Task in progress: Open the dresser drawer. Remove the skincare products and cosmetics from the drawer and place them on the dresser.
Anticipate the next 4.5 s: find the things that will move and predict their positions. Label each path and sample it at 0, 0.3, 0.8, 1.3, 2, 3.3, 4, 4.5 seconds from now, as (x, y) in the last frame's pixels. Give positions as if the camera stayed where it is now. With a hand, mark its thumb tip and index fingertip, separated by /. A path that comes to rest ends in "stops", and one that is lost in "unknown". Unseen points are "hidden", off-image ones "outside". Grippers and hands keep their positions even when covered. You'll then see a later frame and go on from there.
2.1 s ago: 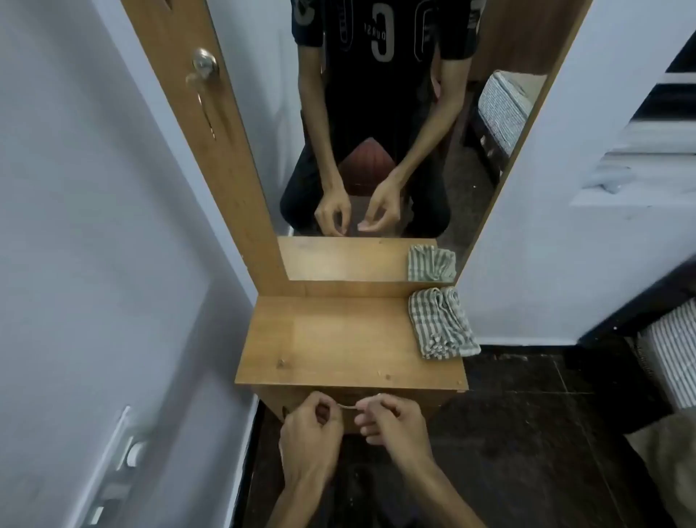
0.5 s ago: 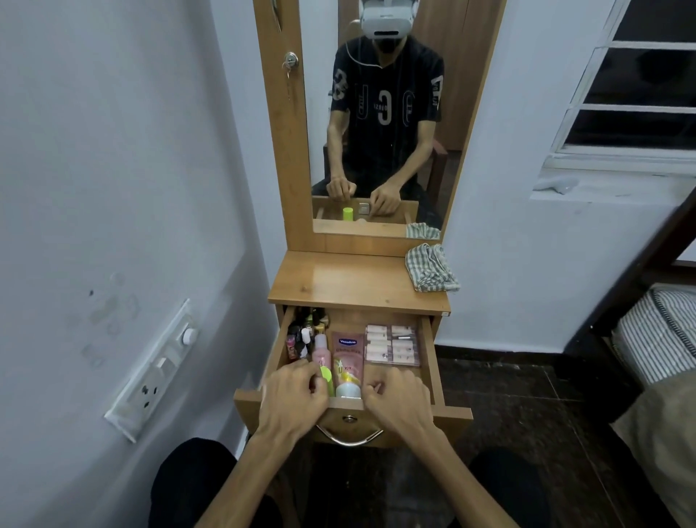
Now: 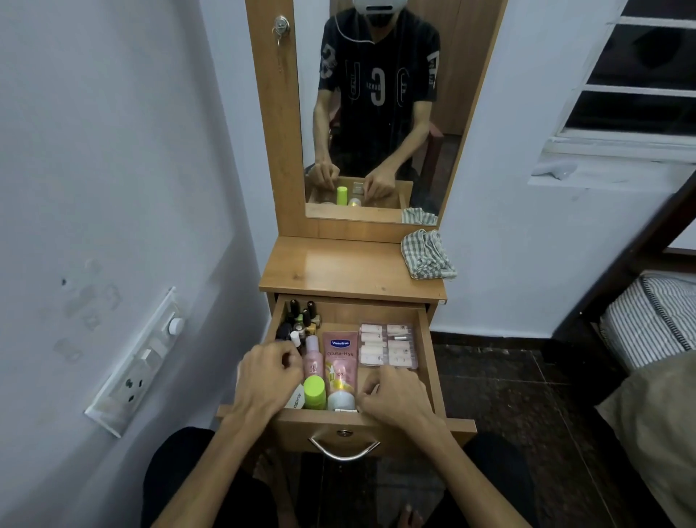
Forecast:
pink Vaseline tube: (340, 368) (340, 368) (344, 353) (322, 242) (286, 205) stops
small pink bottle with pale cap: (313, 359) (313, 359) (313, 359) (313, 359) (313, 359) (313, 359) (332, 361) (308, 262)
left hand: (289, 358)/(294, 368) (292, 358)/(301, 364) (291, 347)/(300, 350) (299, 276)/(308, 273) (286, 233)/(278, 215) (290, 327)/(296, 323) (290, 345)/(298, 337) (295, 287)/(298, 274)
right hand: (360, 392)/(366, 398) (335, 367)/(358, 375) (334, 360)/(356, 363) (306, 273)/(341, 262) (273, 226)/(299, 215) (323, 323)/(321, 324) (325, 361)/(345, 358) (301, 269)/(317, 267)

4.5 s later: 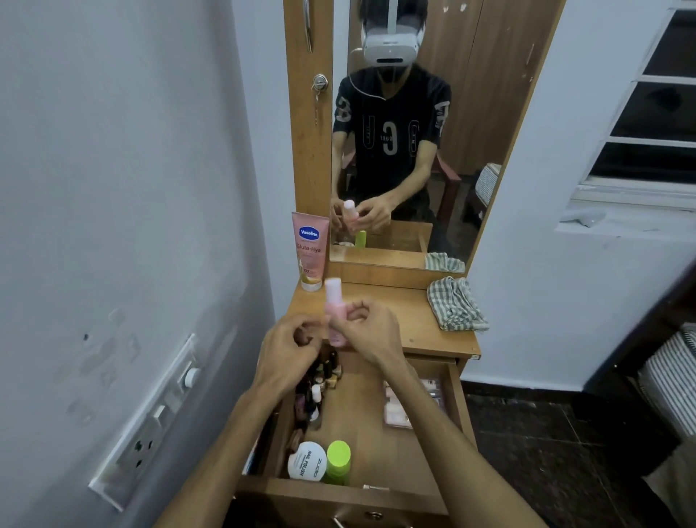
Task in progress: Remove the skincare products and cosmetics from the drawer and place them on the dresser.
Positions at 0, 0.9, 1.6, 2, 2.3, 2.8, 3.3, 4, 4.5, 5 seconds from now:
small pink bottle with pale cap: (336, 312) (306, 274) stops
lime green stick container: (338, 462) (338, 462) (338, 462) (338, 462) (338, 455) (341, 372) (301, 287) stops
left hand: (320, 338)/(323, 323) (310, 298)/(299, 277) (306, 334)/(312, 322) (319, 399)/(332, 401) (319, 407)/(329, 412) (309, 370)/(319, 364) (309, 304)/(300, 296) (308, 301)/(298, 301) (297, 355)/(300, 349) (301, 419)/(309, 409)
right hand: (328, 319)/(344, 317) (299, 287)/(310, 280) (329, 323)/(324, 321) (347, 417)/(334, 408) (347, 477)/(326, 449) (339, 373)/(341, 360) (293, 281)/(300, 267) (309, 298)/(309, 274) (323, 362)/(315, 359) (303, 456)/(329, 448)

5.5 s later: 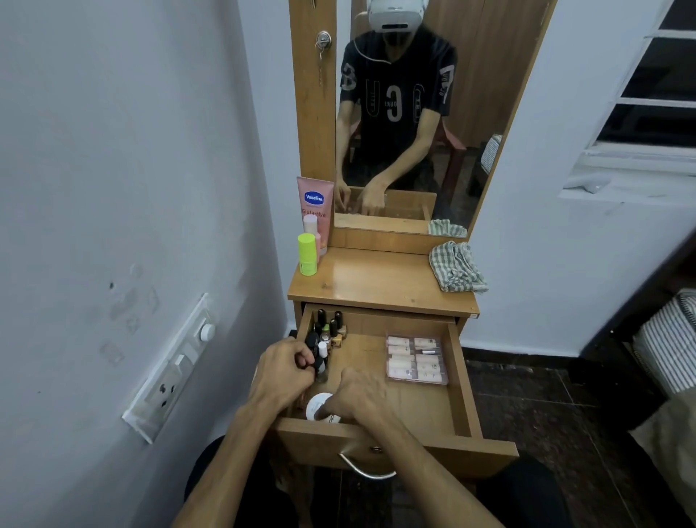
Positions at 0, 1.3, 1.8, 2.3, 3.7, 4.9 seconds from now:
round white jar: (323, 409) (311, 275) (306, 279) (308, 272) stops
pink lip balm tube: (308, 360) (308, 360) (308, 360) hidden (318, 343) hidden
silver-blue lip balm tube: (322, 372) (322, 372) (322, 372) (322, 372) (344, 345) (354, 236)
left hand: (307, 375)/(315, 367) (314, 295)/(304, 274) (313, 296)/(302, 273) (308, 340)/(309, 333) (320, 342)/(310, 339) (345, 227)/(341, 227)
right hand: (316, 408)/(341, 399) (310, 272)/(324, 273) (313, 276)/(320, 278) (334, 338)/(331, 339) (341, 340)/(347, 339) (350, 237)/(354, 229)

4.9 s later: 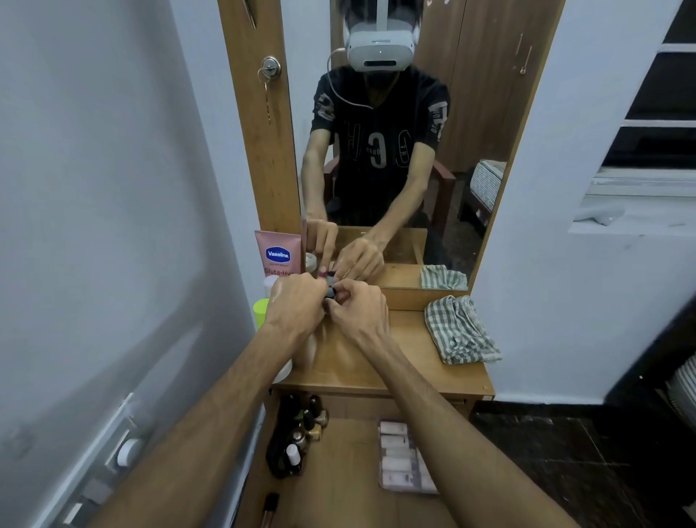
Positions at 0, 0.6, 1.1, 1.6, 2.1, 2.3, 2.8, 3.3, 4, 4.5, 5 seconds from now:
pink lip balm tube: hidden hidden (320, 283) (327, 321) (328, 316) (327, 299) (313, 292) (315, 299) stops
glossy black cosmetic tube: (277, 462) (277, 462) (277, 462) (277, 462) (277, 462) (277, 462) (277, 462) (277, 462) (277, 462) (280, 456) (302, 405)
dark nail polish with white cap: (294, 459) (294, 459) (294, 459) (294, 459) (294, 459) (294, 459) (294, 459) (294, 459) (294, 459) (295, 459) (323, 409)
left hand: (318, 288)/(313, 287) (315, 285)/(310, 283) (313, 303)/(315, 291) (311, 320)/(315, 320) (309, 319)/(311, 321) (312, 320)/(310, 322) (312, 320)/(311, 315) (311, 331)/(309, 333) (260, 476)/(258, 460) (282, 469)/(276, 457) (304, 410)/(296, 395)
right hand: (324, 298)/(330, 287) (326, 300)/(333, 287) (343, 315)/(345, 304) (342, 329)/(347, 316) (330, 317)/(335, 317) (323, 297)/(325, 295) (311, 289)/(317, 282) (321, 294)/(323, 289) (295, 463)/(290, 440) (299, 458)/(293, 450) (322, 407)/(324, 402)

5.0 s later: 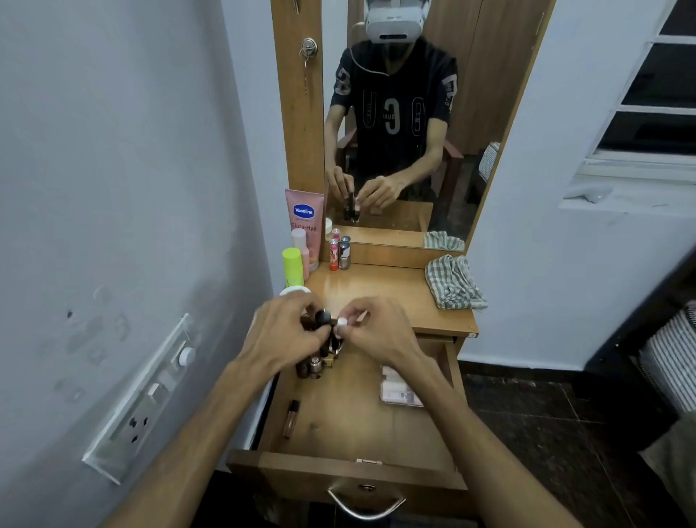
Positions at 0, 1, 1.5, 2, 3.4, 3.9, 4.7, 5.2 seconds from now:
glossy black cosmetic tube: (323, 327) (336, 254) (336, 255) (329, 255) stops
dark nail polish with white cap: (339, 331) (344, 259) stops
glitter nail polish with dark cap: hidden hidden hidden hidden (307, 361) (316, 297) (323, 274) (323, 273)
nail polish with metallic cap: (315, 367) (315, 367) (315, 367) (315, 367) (320, 363) (339, 300) (335, 273) (336, 272)
left hand: (326, 327)/(320, 317) (332, 247)/(328, 245) (335, 249)/(328, 242) (334, 304)/(326, 307) (309, 365)/(302, 359) (324, 299)/(317, 293) (325, 266)/(318, 265) (325, 289)/(316, 290)
right hand: (339, 328)/(340, 326) (348, 255)/(342, 254) (347, 252)/(346, 250) (348, 302)/(341, 302) (325, 361)/(320, 351) (339, 298)/(342, 295) (340, 270)/(342, 274) (342, 292)/(339, 291)

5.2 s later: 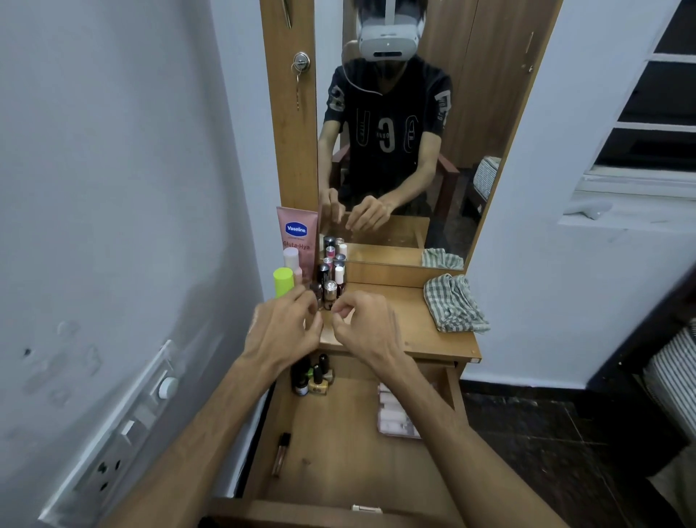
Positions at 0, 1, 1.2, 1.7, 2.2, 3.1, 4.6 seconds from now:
blue-grey nail polish with black cap: (301, 383) (299, 379) (299, 384) (320, 321) (320, 305) stops
yellow nail polish with black cap: (318, 383) (318, 381) (325, 380) (344, 314) (334, 305) stops
green nail polish with black cap: (308, 370) (308, 370) (308, 370) (308, 370) (308, 370) (308, 370) (321, 353)
beige nail polish with black cap: (325, 370) (325, 370) (325, 370) (325, 370) (325, 370) (325, 370) (349, 336)
left hand: (319, 313)/(309, 314) (304, 379)/(299, 375) (308, 386)/(295, 385) (323, 315)/(311, 314) (323, 297)/(313, 294) (305, 361)/(305, 356) (321, 336)/(318, 331)
right hand: (337, 316)/(333, 314) (321, 373)/(317, 364) (326, 371)/(323, 359) (349, 307)/(341, 300) (336, 294)/(327, 282) (341, 353)/(334, 353) (348, 319)/(352, 323)

